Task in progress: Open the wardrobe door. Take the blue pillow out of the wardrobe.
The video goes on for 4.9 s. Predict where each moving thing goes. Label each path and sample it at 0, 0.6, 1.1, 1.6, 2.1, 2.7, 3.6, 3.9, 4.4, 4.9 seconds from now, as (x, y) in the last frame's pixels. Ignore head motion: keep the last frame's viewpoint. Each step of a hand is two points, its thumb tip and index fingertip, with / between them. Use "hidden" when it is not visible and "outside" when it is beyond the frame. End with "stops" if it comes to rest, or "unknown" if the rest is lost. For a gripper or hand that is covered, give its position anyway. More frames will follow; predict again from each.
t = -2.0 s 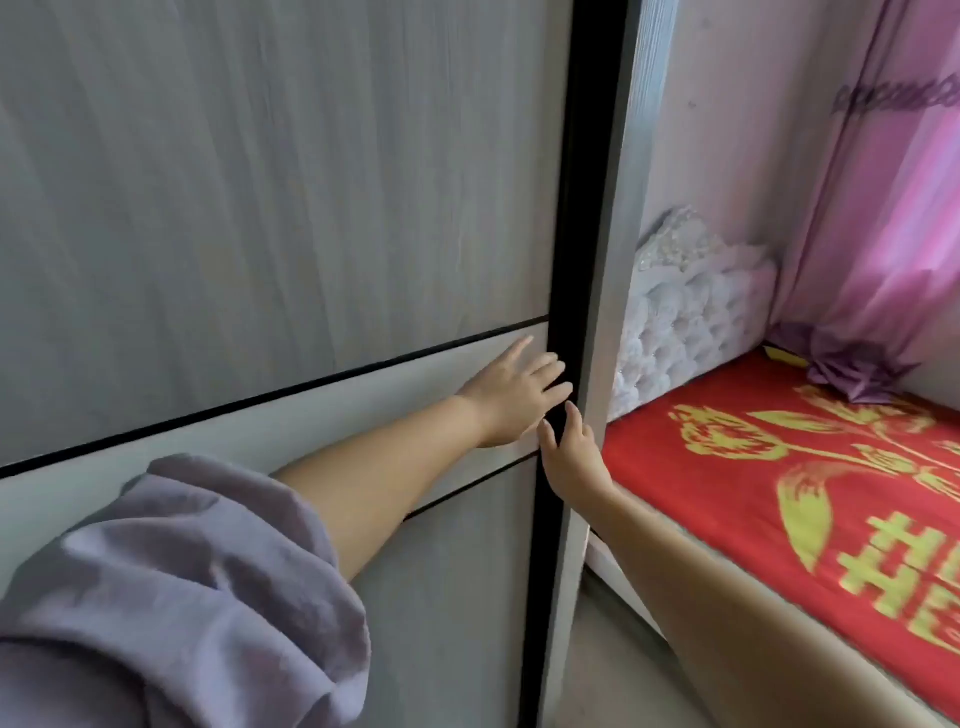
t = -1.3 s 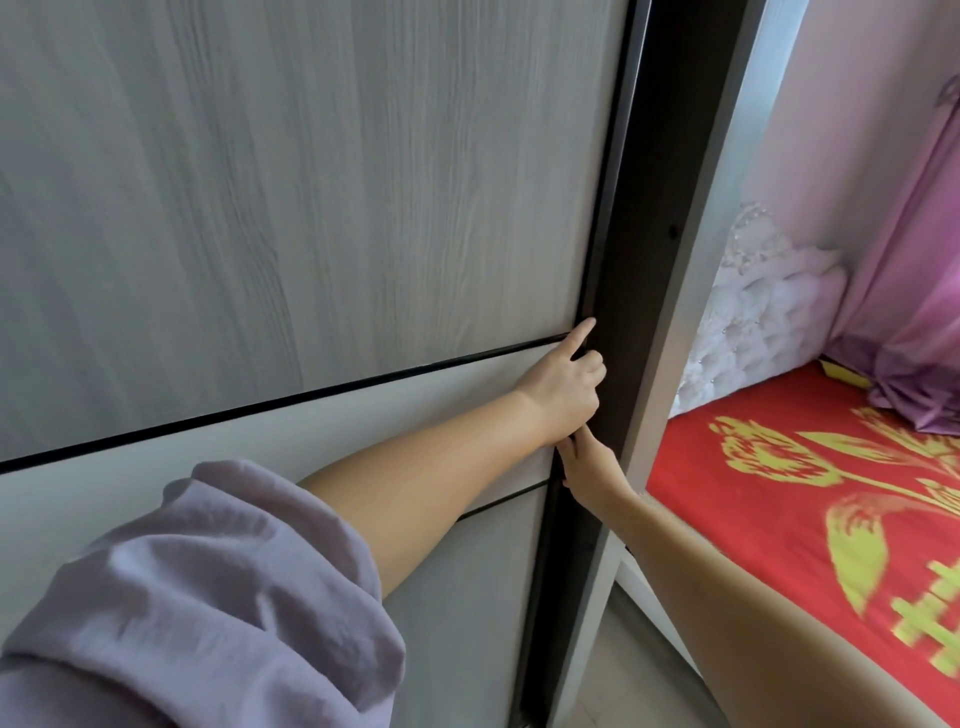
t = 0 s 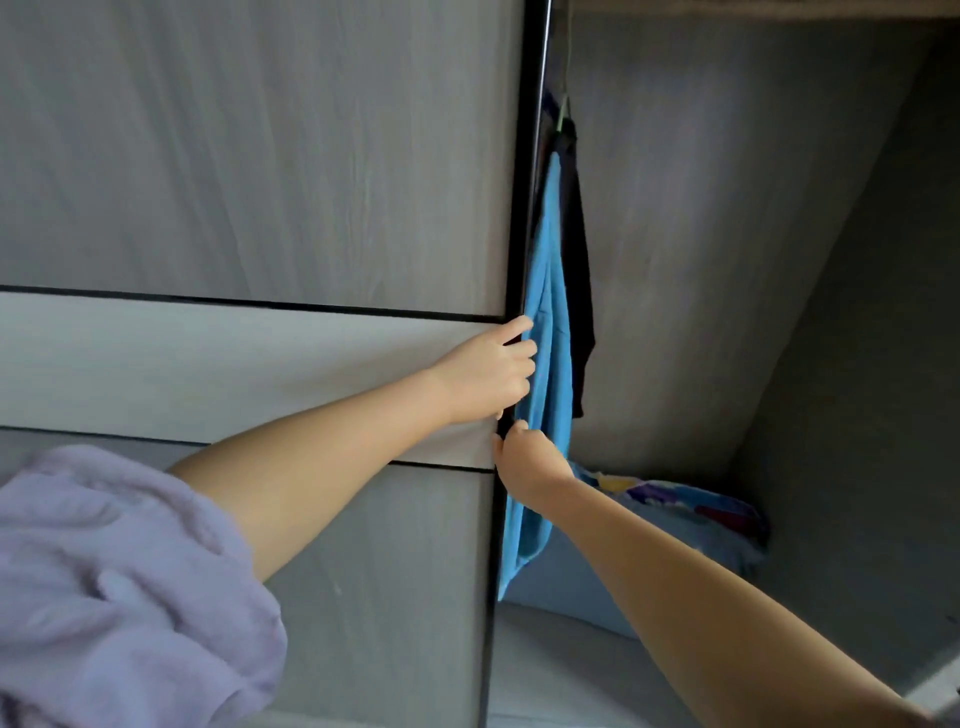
gray sliding wardrobe door: (247, 360) (127, 367) (248, 368) (248, 368) hidden hidden hidden hidden hidden hidden
blue pillow: (615, 563) (615, 563) (615, 563) (615, 563) (615, 563) (604, 537) (657, 529) (698, 554) outside hidden
left hand: (473, 402)/(476, 392) (403, 370)/(406, 372) (585, 462)/(572, 439) (687, 504)/(675, 486) (642, 504)/(633, 491) (570, 542)/(562, 501) (603, 489)/(602, 475) (653, 507)/(656, 493) outside outside
right hand: (516, 452)/(515, 435) (425, 448)/(423, 443) (621, 469)/(628, 446) (758, 511)/(759, 482) (698, 505)/(706, 491) (627, 548)/(641, 514) (671, 519)/(682, 523) (731, 552)/(748, 562) outside unknown

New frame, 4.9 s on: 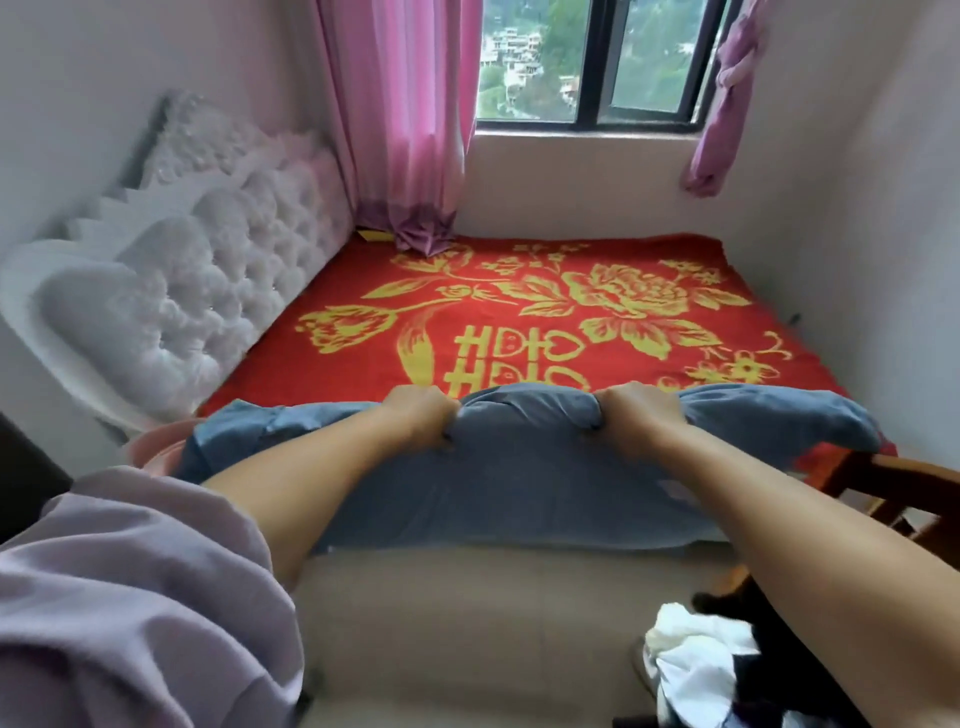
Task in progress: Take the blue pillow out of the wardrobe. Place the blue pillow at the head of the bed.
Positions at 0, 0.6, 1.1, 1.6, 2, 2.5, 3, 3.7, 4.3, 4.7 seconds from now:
blue pillow: (518, 470) (550, 391) (563, 332) (541, 294) (524, 276) (530, 249) (493, 241) (472, 210) (453, 192) (410, 195)
left hand: (455, 443)/(452, 427) (496, 342)/(492, 330) (523, 297)/(516, 288) (506, 259)/(499, 252) (500, 242)/(492, 238) (516, 219)/(508, 218) (470, 210)/(463, 209) (452, 183)/(444, 183) (436, 171)/(426, 173) (392, 178)/(381, 182)
right hand: (590, 421)/(593, 422) (591, 343)/(606, 339) (601, 285)/(609, 284) (568, 250)/(576, 246) (547, 235)/(557, 231) (556, 210)/(560, 209) (511, 201)/(518, 197) (482, 168)/(486, 164) (460, 151)/(462, 148) (414, 158)/(414, 155)

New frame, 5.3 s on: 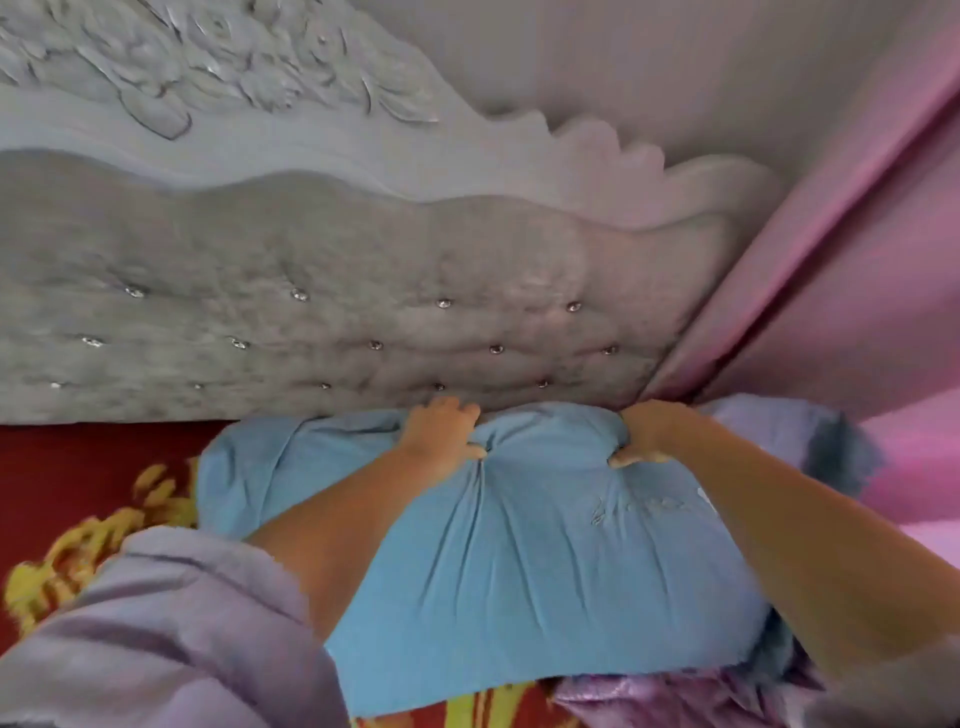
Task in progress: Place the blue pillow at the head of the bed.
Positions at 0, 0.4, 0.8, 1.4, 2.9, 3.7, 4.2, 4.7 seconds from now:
blue pillow: (540, 540) (507, 518) (544, 521) (534, 519) stops
left hand: (479, 450)/(462, 421) (382, 525)/(338, 499) (396, 533)/(348, 515) (417, 438)/(403, 401) (451, 723)/(473, 660) outside outside outside
right hand: (608, 461)/(618, 431) (558, 502)/(562, 468) (585, 502)/(592, 470) (557, 438)/(552, 407) outside (38, 567)/(127, 524) outside outside

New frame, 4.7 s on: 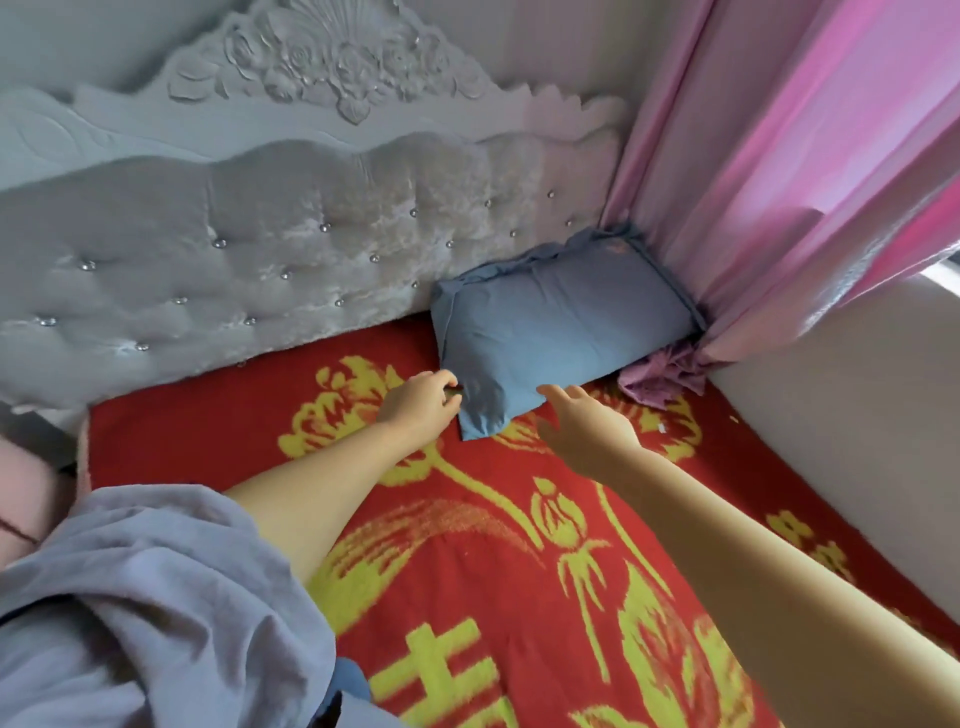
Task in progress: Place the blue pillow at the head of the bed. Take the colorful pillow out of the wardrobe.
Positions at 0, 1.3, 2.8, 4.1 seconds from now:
left hand: (457, 389)/(454, 379) outside outside outside
right hand: (535, 411)/(539, 381) outside outside outside

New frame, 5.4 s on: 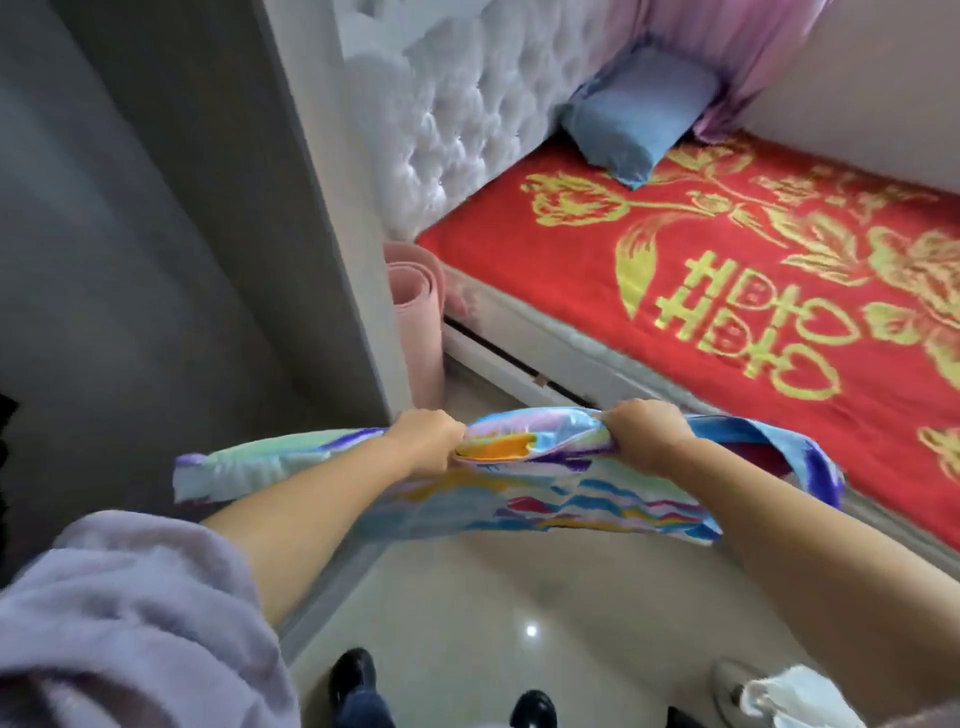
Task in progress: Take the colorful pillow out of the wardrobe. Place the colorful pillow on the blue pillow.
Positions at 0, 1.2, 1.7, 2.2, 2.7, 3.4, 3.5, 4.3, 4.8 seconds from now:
colorful feather-print pillow: (525, 480) (670, 188) (610, 203) (576, 237) (581, 234) (549, 216) stops
left hand: (452, 455)/(451, 448) (642, 163)/(620, 168) (605, 177)/(586, 182) (540, 215)/(534, 207) (567, 196)/(557, 196) (503, 200)/(484, 199) (498, 206)/(477, 211) (513, 211)/(510, 198) (528, 158)/(525, 159)
right hand: (594, 442)/(601, 441) (731, 128)/(730, 136) (662, 156)/(661, 154) (604, 233)/(629, 226) (626, 253)/(631, 266) (585, 229)/(600, 235) (581, 234)/(590, 247) (555, 224)/(563, 213) (577, 165)/(581, 150)

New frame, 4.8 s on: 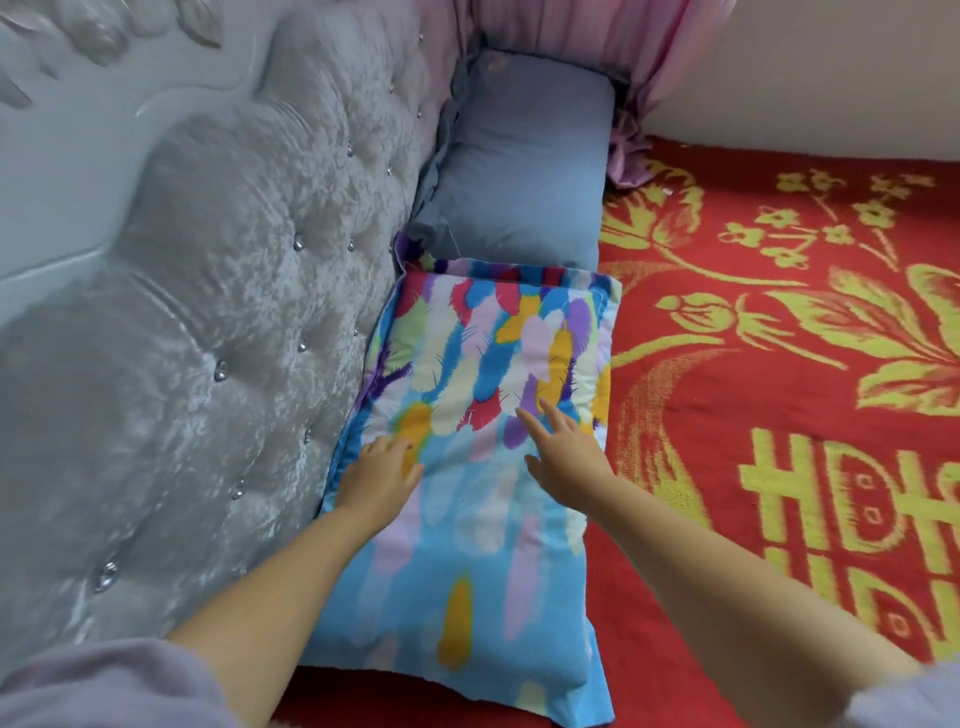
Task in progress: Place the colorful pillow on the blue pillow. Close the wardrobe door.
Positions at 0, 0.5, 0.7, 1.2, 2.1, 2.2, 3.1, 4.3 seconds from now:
left hand: (419, 462)/(409, 448) (588, 472)/(563, 460) (680, 520)/(627, 472) outside unknown
right hand: (531, 451)/(521, 401) (741, 428)/(711, 352) (861, 430)/(822, 339) outside/(942, 655) unknown

